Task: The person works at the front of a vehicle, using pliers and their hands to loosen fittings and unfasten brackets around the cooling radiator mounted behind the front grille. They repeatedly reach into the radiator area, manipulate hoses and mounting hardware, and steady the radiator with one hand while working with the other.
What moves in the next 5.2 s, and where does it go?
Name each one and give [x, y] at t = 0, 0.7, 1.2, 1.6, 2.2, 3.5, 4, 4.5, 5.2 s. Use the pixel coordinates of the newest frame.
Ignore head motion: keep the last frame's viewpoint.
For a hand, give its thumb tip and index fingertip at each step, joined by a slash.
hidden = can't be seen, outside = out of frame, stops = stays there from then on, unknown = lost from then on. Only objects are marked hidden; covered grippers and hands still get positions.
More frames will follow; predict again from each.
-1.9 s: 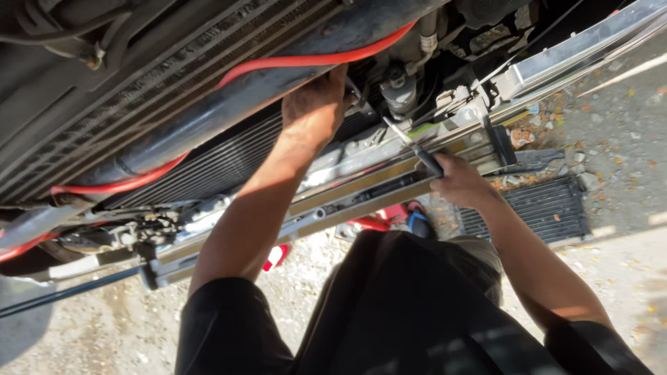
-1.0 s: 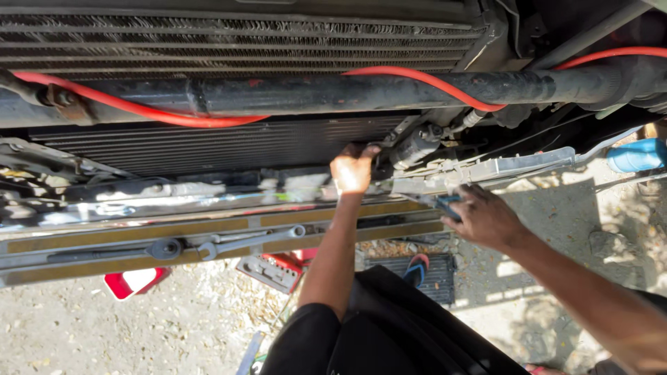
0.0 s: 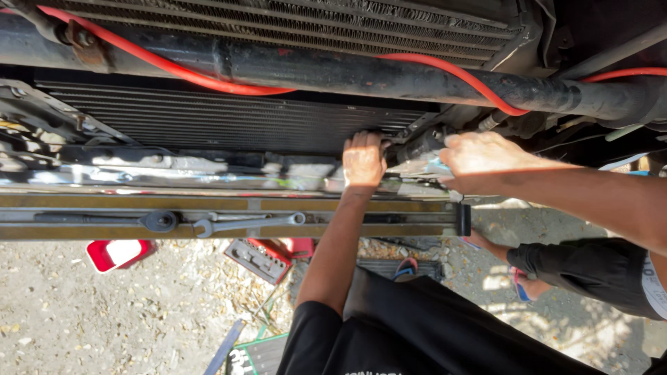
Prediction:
blue-handled long-nose pliers: [438, 165] [423, 181] [424, 211] [440, 209] stops
black finned condenser radiator: [238, 123] [238, 123] [238, 123] [238, 123] [246, 109] [262, 109] [261, 108] [231, 105] [232, 114]
left hand: [386, 143]/[380, 138] [378, 137]/[372, 139] [384, 138]/[371, 132] [385, 124]/[376, 124] [390, 122]/[391, 130] [359, 115]/[366, 111] [377, 112]/[375, 117] [422, 114]/[404, 91] [434, 101]/[416, 78]
right hand: [464, 184]/[465, 173] [419, 205]/[426, 208] [421, 229]/[419, 203] [433, 184]/[440, 163] [410, 120]/[424, 81] [394, 109]/[402, 87] [392, 109]/[400, 89] [395, 109]/[402, 87] [393, 107]/[395, 91]

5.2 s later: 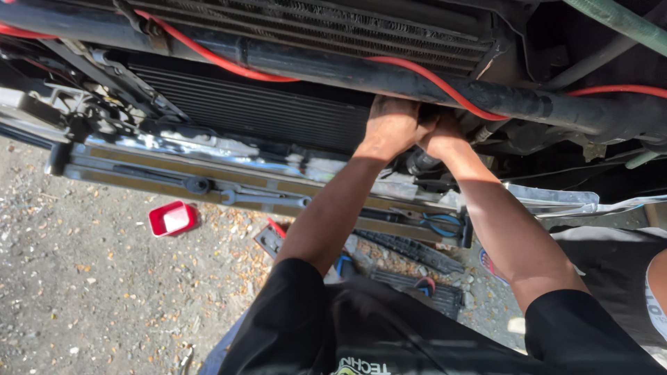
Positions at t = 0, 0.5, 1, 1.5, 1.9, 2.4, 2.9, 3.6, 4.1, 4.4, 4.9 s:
blue-handled long-nose pliers: [436, 223] [436, 223] [436, 223] [437, 224] [462, 210] [456, 163] [439, 160] [465, 162] [446, 206] [407, 197] [376, 200]
left hand: [438, 117]/[425, 95] [389, 142]/[385, 145] [388, 137]/[393, 137] [389, 135]/[393, 138] [392, 137]/[397, 141] [405, 143]/[406, 147] [415, 144]/[416, 149] [419, 140]/[424, 147] [384, 141]/[376, 140] [379, 151]/[373, 142] [374, 152]/[371, 148]
right hand: [406, 121]/[411, 107] [402, 139]/[419, 106] [408, 137]/[429, 120] [440, 244]/[441, 210] [467, 222]/[468, 231] [455, 165]/[467, 186] [430, 153]/[441, 166] [476, 176]/[487, 182] [455, 232]/[445, 227] [409, 217]/[402, 212] [370, 221]/[367, 211]

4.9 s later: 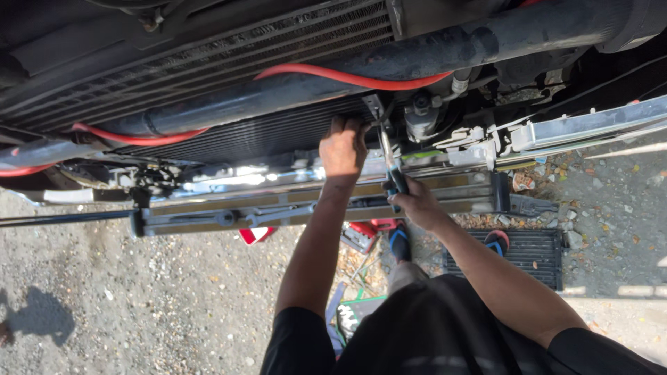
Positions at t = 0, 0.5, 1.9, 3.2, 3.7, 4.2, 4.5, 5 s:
blue-handled long-nose pliers: [393, 173] [383, 174] [389, 170] [391, 169] [427, 190] [467, 242] [435, 217] [446, 201]
left hand: [366, 126]/[361, 123] [360, 141]/[353, 135] [376, 150]/[353, 138] [376, 149]/[357, 158] [382, 148]/[372, 155] [381, 147]/[382, 140] [386, 142]/[388, 135] [389, 136]/[391, 131]
right hand: [392, 198]/[389, 186] [374, 198]/[379, 180] [383, 183]/[388, 175] [382, 177]/[392, 175] [443, 210]/[435, 191] [469, 261]/[473, 249] [439, 232]/[445, 216] [444, 215]/[456, 194]

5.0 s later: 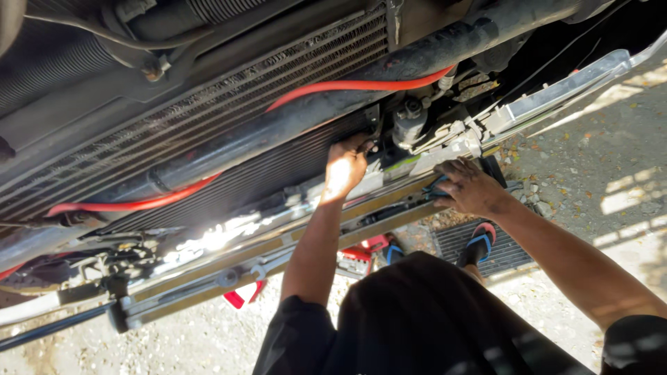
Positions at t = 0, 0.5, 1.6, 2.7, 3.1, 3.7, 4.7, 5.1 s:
black finned condenser radiator: [255, 177] [242, 181] [253, 179] [257, 178] [257, 178] [256, 178] [241, 183] [243, 161]
left hand: [370, 143]/[370, 138] [378, 140]/[377, 133] [380, 139]/[376, 135] [378, 141]/[381, 135] [388, 139]/[378, 138] [380, 142]/[377, 136] [392, 129]/[389, 124] [392, 108]/[379, 100]
right hand: [436, 204]/[439, 183] [392, 127]/[395, 91] [382, 128]/[394, 103] [384, 127]/[390, 98] [383, 127]/[398, 109] [377, 131]/[394, 113] [398, 114]/[400, 83] [398, 89]/[402, 87]

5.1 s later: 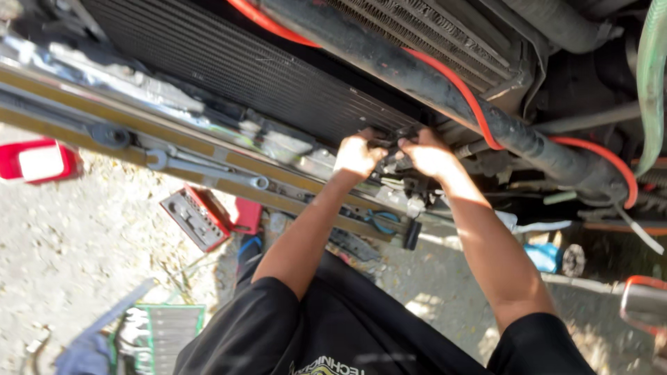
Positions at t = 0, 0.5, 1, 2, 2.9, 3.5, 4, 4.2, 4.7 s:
black finned condenser radiator: [255, 71] [301, 80] [307, 76] [304, 72] [295, 70] [299, 72] [315, 78] [320, 78] [324, 78]
left hand: [386, 150]/[382, 136] [364, 124]/[370, 121] [366, 121]/[375, 120] [370, 120]/[380, 121] [368, 117]/[378, 116] [385, 121]/[381, 120] [381, 120]/[378, 118] [370, 121]/[379, 123] [369, 123]/[375, 122]
right hand: [399, 141]/[399, 142] [394, 117]/[395, 127] [397, 110]/[398, 114] [402, 112]/[429, 85] [396, 117]/[424, 83] [399, 118]/[412, 103] [395, 119]/[404, 107] [396, 118]/[407, 110] [399, 117]/[416, 100]

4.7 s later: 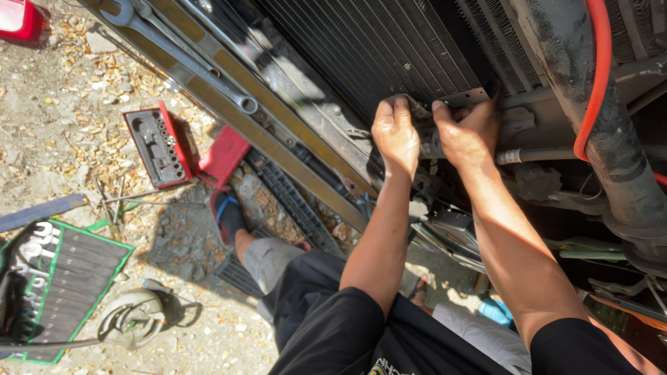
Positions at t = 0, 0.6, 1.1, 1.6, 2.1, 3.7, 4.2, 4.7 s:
black finned condenser radiator: [370, 26] [374, 43] [377, 51] [379, 49] [377, 49] [448, 89] [430, 73] [375, 47]
left hand: [401, 101]/[408, 103] [395, 104]/[406, 118] [402, 101]/[407, 103] [396, 98]/[402, 107] [397, 100]/[404, 109] [416, 58]/[410, 81] [397, 56]/[365, 43] [380, 63]/[355, 41]
right hand: [438, 106]/[464, 93] [435, 106]/[453, 100] [429, 108]/[442, 102] [431, 112]/[442, 111] [429, 118]/[440, 113] [441, 124]/[469, 96] [434, 130]/[449, 136] [426, 136]/[441, 140]

